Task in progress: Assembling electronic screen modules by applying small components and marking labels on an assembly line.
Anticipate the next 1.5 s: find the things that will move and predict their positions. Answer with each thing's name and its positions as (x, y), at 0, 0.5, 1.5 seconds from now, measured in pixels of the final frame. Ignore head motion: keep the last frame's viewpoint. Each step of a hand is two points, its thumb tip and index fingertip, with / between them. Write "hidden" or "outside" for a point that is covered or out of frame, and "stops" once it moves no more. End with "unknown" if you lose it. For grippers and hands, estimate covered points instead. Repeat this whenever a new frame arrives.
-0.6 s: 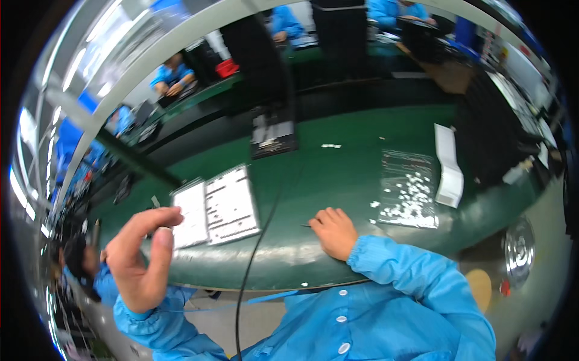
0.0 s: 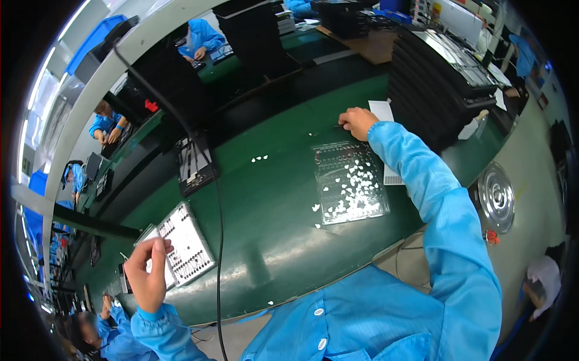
black tweezers: (337, 125) (353, 124) hidden
left hand: (157, 241)/(161, 241) (164, 273)/(173, 270) (150, 120)/(151, 126)
right hand: (345, 125)/(342, 121) (314, 229)/(312, 205) (228, 67)/(237, 64)

